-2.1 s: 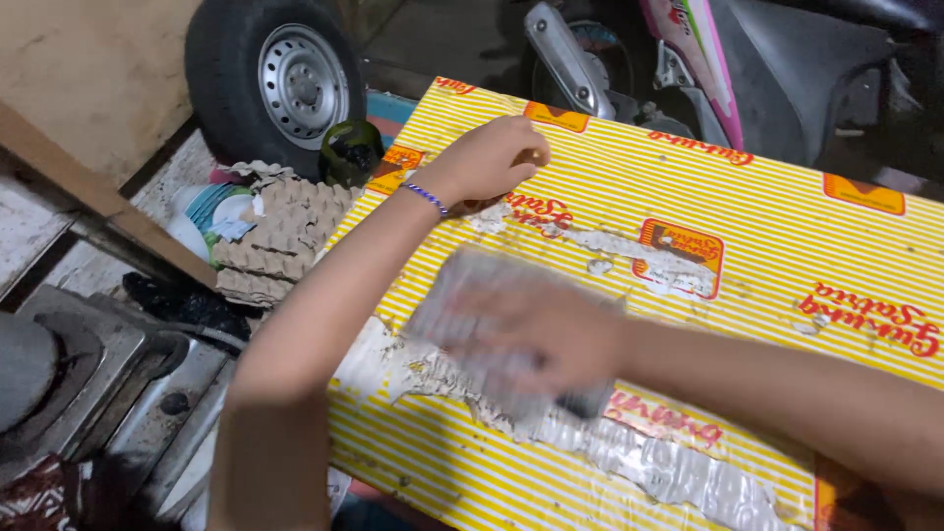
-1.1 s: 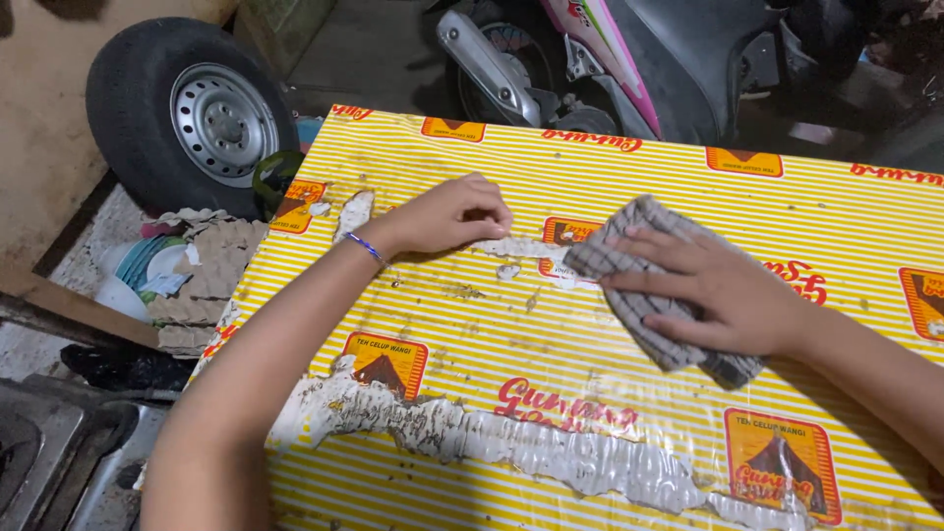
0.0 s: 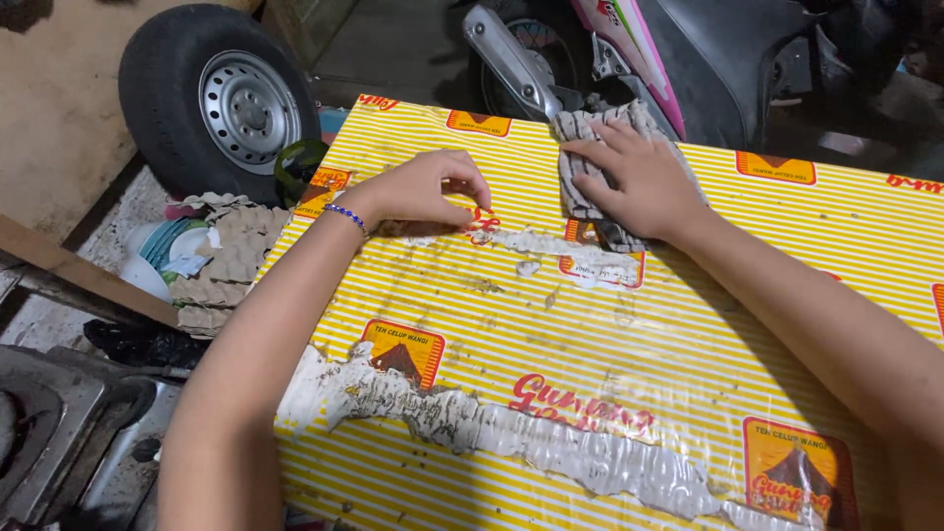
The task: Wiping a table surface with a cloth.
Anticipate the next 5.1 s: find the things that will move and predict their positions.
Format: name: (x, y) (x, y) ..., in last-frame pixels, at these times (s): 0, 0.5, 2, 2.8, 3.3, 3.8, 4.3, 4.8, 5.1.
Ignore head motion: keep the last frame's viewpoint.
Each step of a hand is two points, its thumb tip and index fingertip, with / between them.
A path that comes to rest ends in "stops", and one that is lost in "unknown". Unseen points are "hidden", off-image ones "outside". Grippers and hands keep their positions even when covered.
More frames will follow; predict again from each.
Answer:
grey striped cloth: (622, 171) (572, 343) (535, 328) (523, 439) (752, 191) (658, 362) (724, 216) (690, 234) (568, 254)
left hand: (471, 222)/(481, 207) (492, 225)/(490, 221) (465, 208)/(473, 209) (504, 190)/(502, 185) (588, 243)/(582, 237) (583, 221)/(581, 214) (585, 236)/(582, 228) (519, 194)/(520, 173) (460, 187)/(463, 151)
right hand: (573, 193)/(561, 155) (573, 392)/(519, 358) (531, 394)/(483, 347) (546, 512)/(478, 465) (703, 202)/(695, 163) (653, 404)/(602, 368) (675, 242)/(660, 190) (669, 274)/(637, 219) (563, 312)/(515, 247)

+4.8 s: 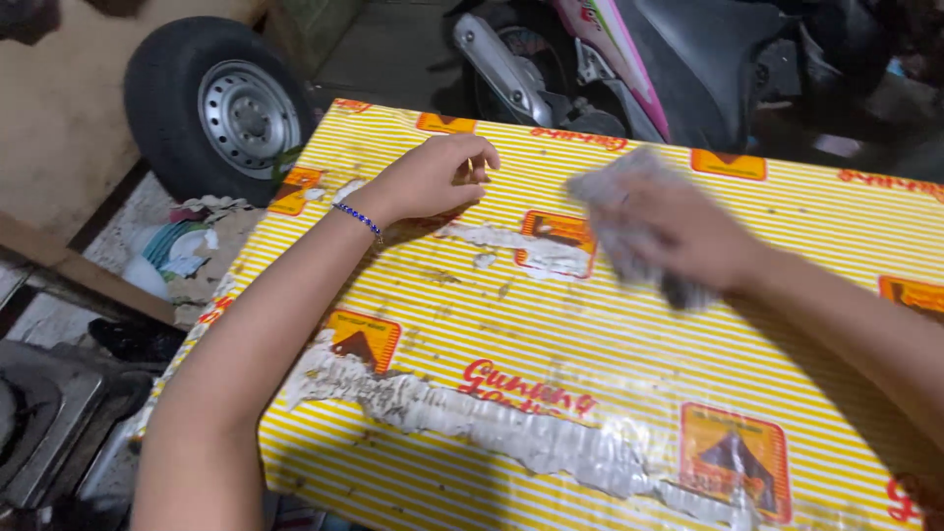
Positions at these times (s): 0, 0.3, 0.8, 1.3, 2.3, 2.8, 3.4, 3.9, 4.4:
grey striped cloth: (646, 224) (529, 245) (551, 205) (329, 338) (690, 437) (867, 212) (724, 288) (576, 264) (700, 173)
left hand: (484, 188)/(486, 168) (431, 182)/(434, 148) (346, 169)/(356, 160) (385, 135)/(372, 146) (599, 241)/(600, 217) (544, 206)/(556, 205) (533, 225)/(529, 221) (537, 185)/(536, 187) (540, 232)/(546, 219)
right hand: (626, 263)/(597, 211) (526, 302)/(479, 239) (539, 246)/(506, 202) (329, 392)/(263, 336) (705, 523)/(635, 462) (804, 239)/(797, 182) (707, 351)/(663, 292) (561, 332)/(520, 273) (667, 189)/(657, 161)

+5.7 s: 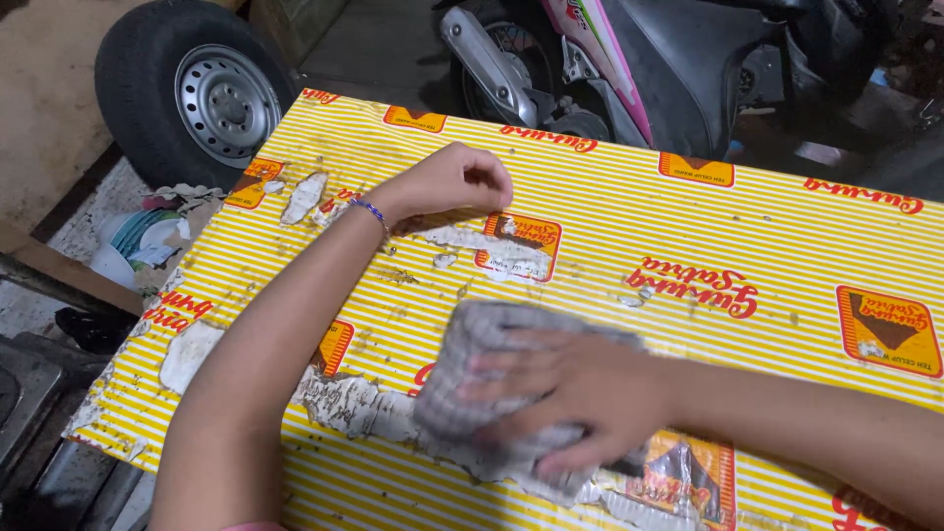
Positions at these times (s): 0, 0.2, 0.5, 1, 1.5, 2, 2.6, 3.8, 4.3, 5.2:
grey striped cloth: (528, 395) (627, 238) (644, 192) (571, 285) (576, 230) (638, 170) (593, 197) (579, 288) (493, 338) (451, 475)
left hand: (506, 194)/(504, 193) (478, 248)/(484, 237) (470, 259)/(480, 247) (467, 232)/(475, 229) (477, 256)/(489, 239) (493, 252)/(489, 245) (488, 247)/(480, 247) (466, 185)/(471, 184) (469, 184)/(472, 153) (475, 188)/(480, 180)
right hand: (544, 464)/(491, 428) (605, 281)/(578, 241) (587, 222)/(583, 177) (549, 344)/(514, 288) (539, 263)/(518, 202) (588, 186)/(584, 146) (557, 231)/(539, 198) (570, 337)/(526, 282) (490, 420)/(432, 339) outside/(404, 496)

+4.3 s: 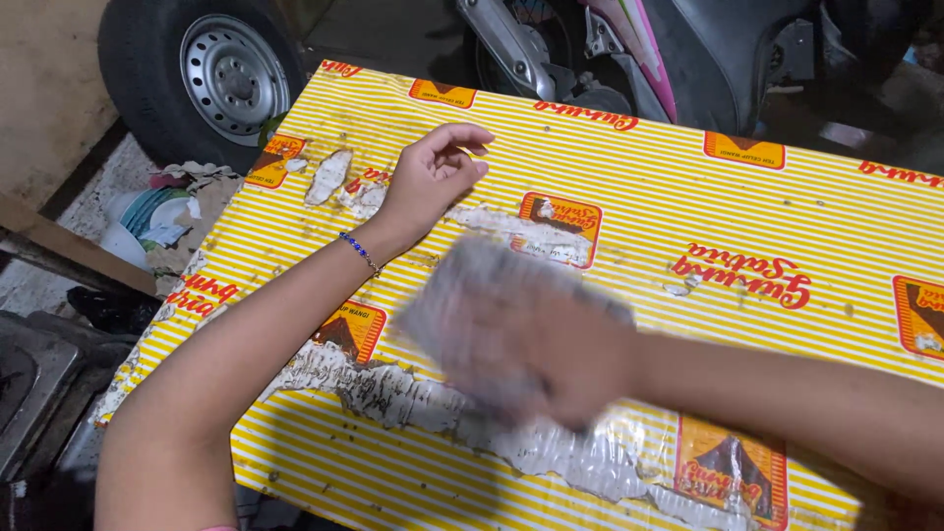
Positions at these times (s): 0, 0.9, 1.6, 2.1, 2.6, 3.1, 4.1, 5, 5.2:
grey striped cloth: (513, 330) (472, 468) (660, 381) (854, 242) (836, 269) (692, 465) (674, 463) (753, 291) (868, 241)
left hand: (486, 171)/(489, 138) (492, 175)/(497, 166) (563, 224)/(578, 209) (651, 391)/(696, 363) (661, 331)/(679, 296) (627, 263)/(633, 213) stops
right hand: (511, 414)/(451, 331) (489, 530)/(426, 489) (668, 464)/(632, 398) (785, 278)/(778, 224) (777, 280)/(788, 207) (696, 527)/(622, 433) outside/(616, 461) (731, 342)/(716, 279) (797, 251)/(824, 198)

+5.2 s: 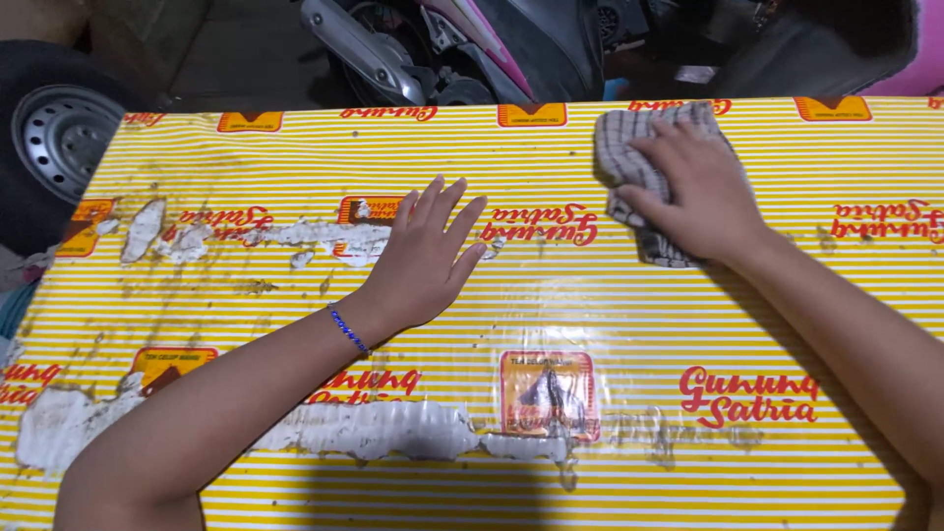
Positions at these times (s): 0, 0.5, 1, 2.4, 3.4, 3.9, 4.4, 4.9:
grey striped cloth: (671, 180) (547, 376) (665, 182) (623, 222) (659, 220) (613, 345) (645, 197) (650, 175)
left hand: (481, 250)/(478, 200) (478, 248)/(478, 200) (477, 251)/(477, 203) (476, 252)/(477, 202) (478, 250)/(480, 201) (474, 249)/(479, 197) (514, 313)/(529, 286) (618, 428)/(656, 411)
right hand: (620, 202)/(632, 149) (564, 446)/(496, 389) (623, 212)/(628, 159) (598, 253)/(578, 198) (651, 311)/(593, 213) (675, 457)/(530, 379) (635, 269)/(597, 198) (618, 234)/(601, 171)

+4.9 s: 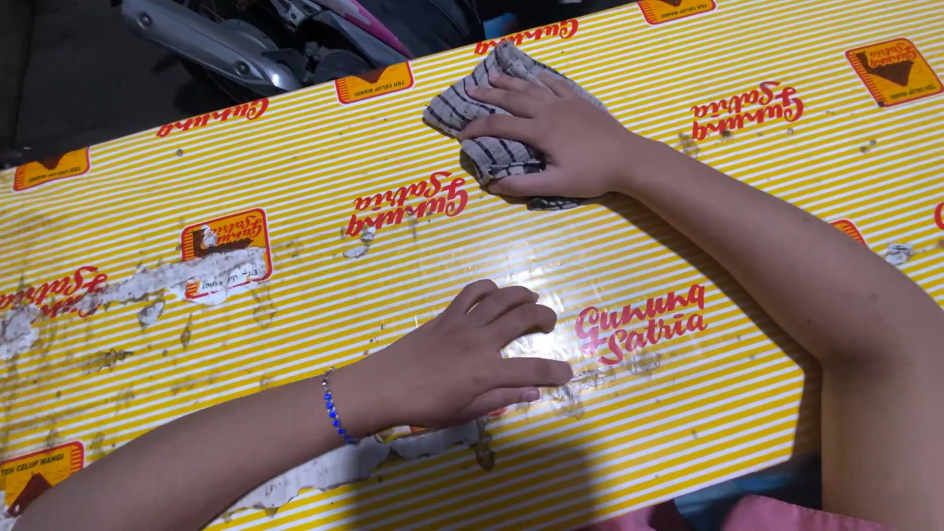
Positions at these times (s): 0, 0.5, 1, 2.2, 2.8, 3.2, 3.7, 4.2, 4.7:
grey striped cloth: (516, 124) (516, 124) (519, 150) (573, 272) (562, 297) (568, 262) (562, 287) (602, 175) (597, 283)
left hand: (531, 401)/(563, 374) (545, 399)/(562, 374) (545, 363)/(538, 353) (475, 377)/(461, 357) (472, 377)/(460, 356) (473, 376)/(461, 354) (511, 476)/(561, 386) (527, 472)/(570, 376) (497, 360)/(485, 334)
right hand: (501, 194)/(466, 131) (501, 191)/(466, 129) (504, 203)/(480, 163) (571, 368)/(498, 309) (574, 396)/(490, 329) (573, 339)/(503, 288) (583, 387)/(494, 308) (582, 228)/(529, 146) (635, 392)/(516, 294)

